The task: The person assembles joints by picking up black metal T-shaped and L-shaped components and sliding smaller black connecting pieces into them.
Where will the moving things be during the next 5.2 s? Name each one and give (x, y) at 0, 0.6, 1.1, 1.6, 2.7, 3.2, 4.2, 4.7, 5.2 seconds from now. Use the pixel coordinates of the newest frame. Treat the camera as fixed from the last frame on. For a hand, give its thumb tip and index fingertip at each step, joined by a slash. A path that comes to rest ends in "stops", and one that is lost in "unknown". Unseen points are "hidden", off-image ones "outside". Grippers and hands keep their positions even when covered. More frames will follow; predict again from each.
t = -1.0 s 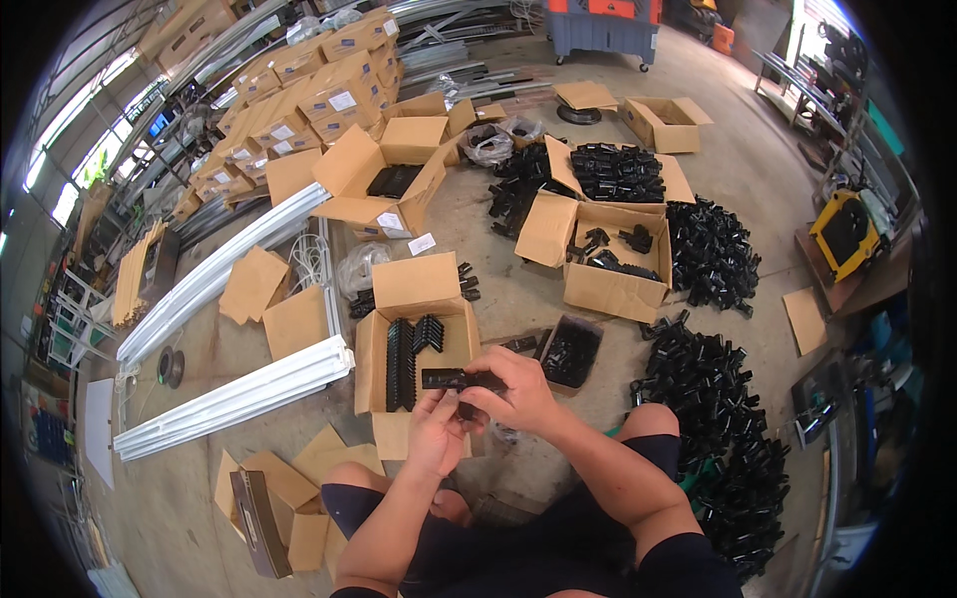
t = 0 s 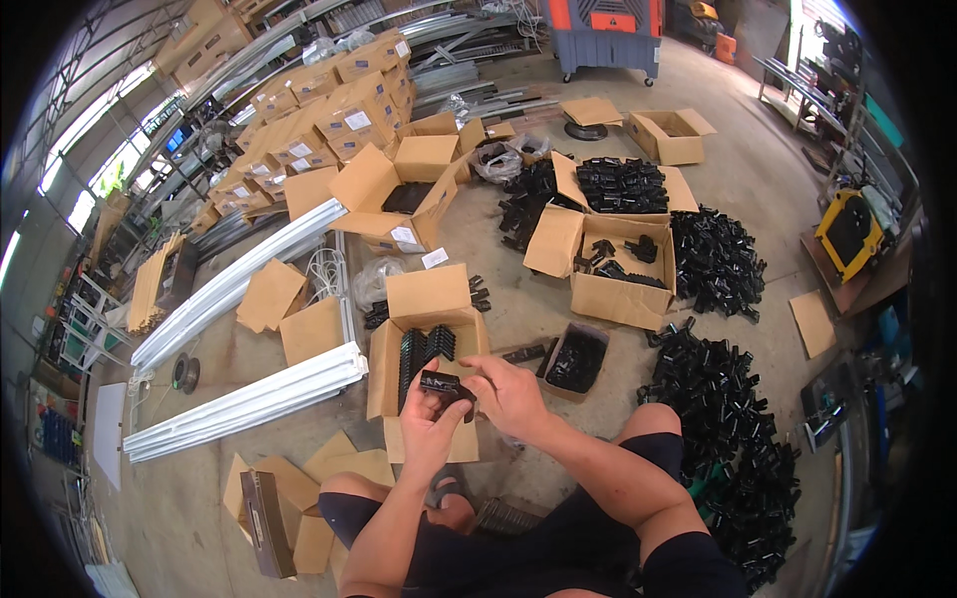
black metal T-shaped joint pieces: (447, 389) (406, 406) (344, 365) (451, 365) (484, 410) (483, 412) (481, 408) stops
black metal half-tube connecting piece: hidden hidden (518, 352) (518, 352) (518, 352) (518, 352) (524, 350) (524, 335) (481, 389)
left hand: (465, 403)/(435, 363) (411, 422)/(386, 377) (336, 372)/(334, 345) (444, 366)/(449, 355) (480, 414)/(484, 404) (477, 416)/(483, 405) (476, 412)/(480, 401) (474, 414)/(478, 402) (467, 403)/(471, 397)
right hand: (470, 380)/(467, 360) (432, 423)/(425, 395) (579, 360)/(578, 340) (528, 391)/(529, 389) (522, 421)/(521, 415) (509, 339)/(513, 338) (529, 349)/(528, 341) (532, 340)/(530, 332) (482, 388)/(479, 380)

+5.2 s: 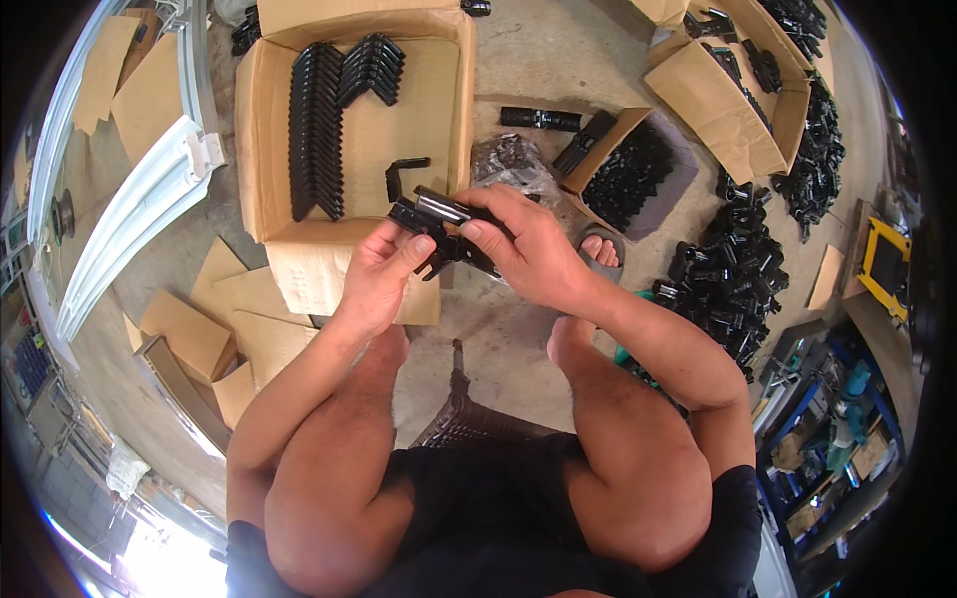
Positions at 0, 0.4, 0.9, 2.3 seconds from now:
black metal T-shaped joint pieces: (443, 244) (441, 243) (443, 272) (480, 239)
black metal half-tube connecting piece: (461, 214) (449, 231) (445, 266) (485, 228)
left hand: (427, 243)/(434, 220) (439, 250)/(441, 213) (447, 286)/(459, 246) (471, 261)/(471, 223)
right hand: (468, 228)/(460, 201) (462, 252)/(455, 209) (475, 275)/(463, 207) (477, 248)/(479, 199)

